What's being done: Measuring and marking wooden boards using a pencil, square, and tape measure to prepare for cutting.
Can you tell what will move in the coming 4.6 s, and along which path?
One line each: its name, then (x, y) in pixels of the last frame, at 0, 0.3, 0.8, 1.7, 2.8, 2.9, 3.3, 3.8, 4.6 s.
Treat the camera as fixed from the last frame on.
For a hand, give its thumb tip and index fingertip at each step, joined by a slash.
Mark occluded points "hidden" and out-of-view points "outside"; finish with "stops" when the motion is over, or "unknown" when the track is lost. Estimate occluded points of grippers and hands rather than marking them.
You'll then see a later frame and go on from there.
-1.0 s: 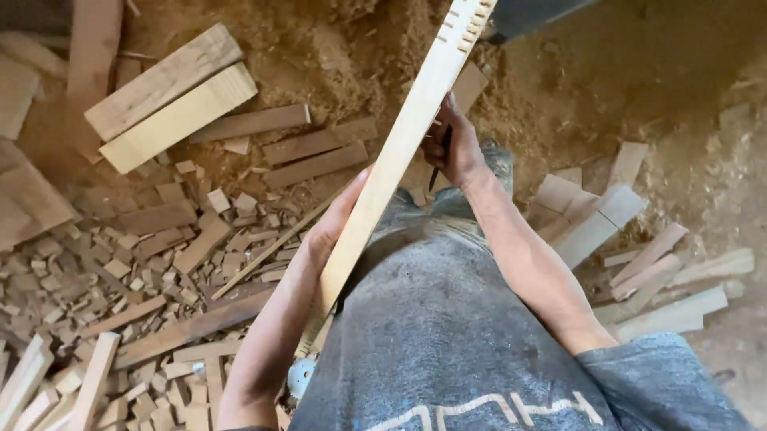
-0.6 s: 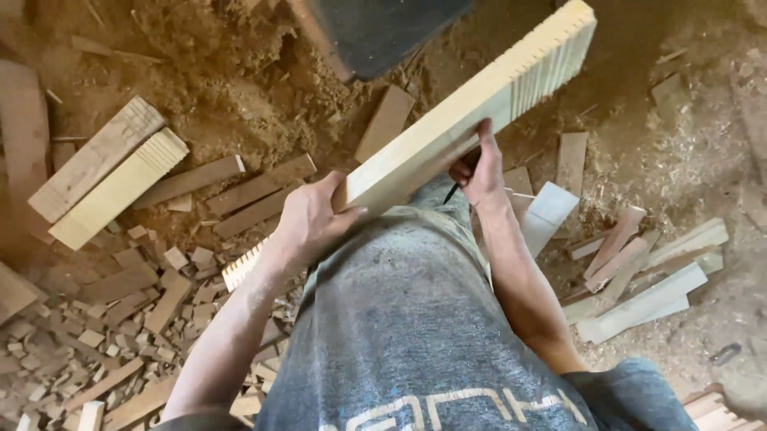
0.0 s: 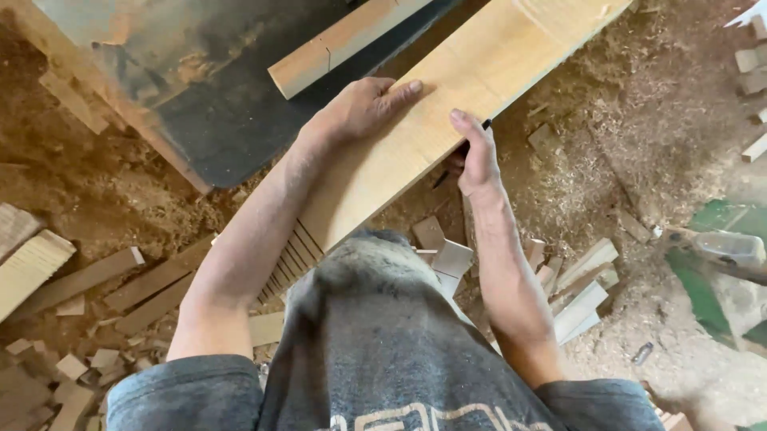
pale wooden board with saw kerfs at both ends: (425, 126) (424, 83) (427, 15) (412, 1) outside outside outside outside outside
black pencil: (465, 150) (452, 115) (458, 26) outside outside outside outside outside outside
left hand: (422, 90)/(406, 80) (389, 158)/(400, 100) (400, 62)/(393, 15) (398, 25)/outside (396, 25)/outside (408, 16)/outside (393, 9)/outside (408, 10)/outside (412, 10)/outside
right hand: (450, 116)/(453, 119) (436, 72)/(445, 93) outside/(439, 11) outside outside outside outside outside outside

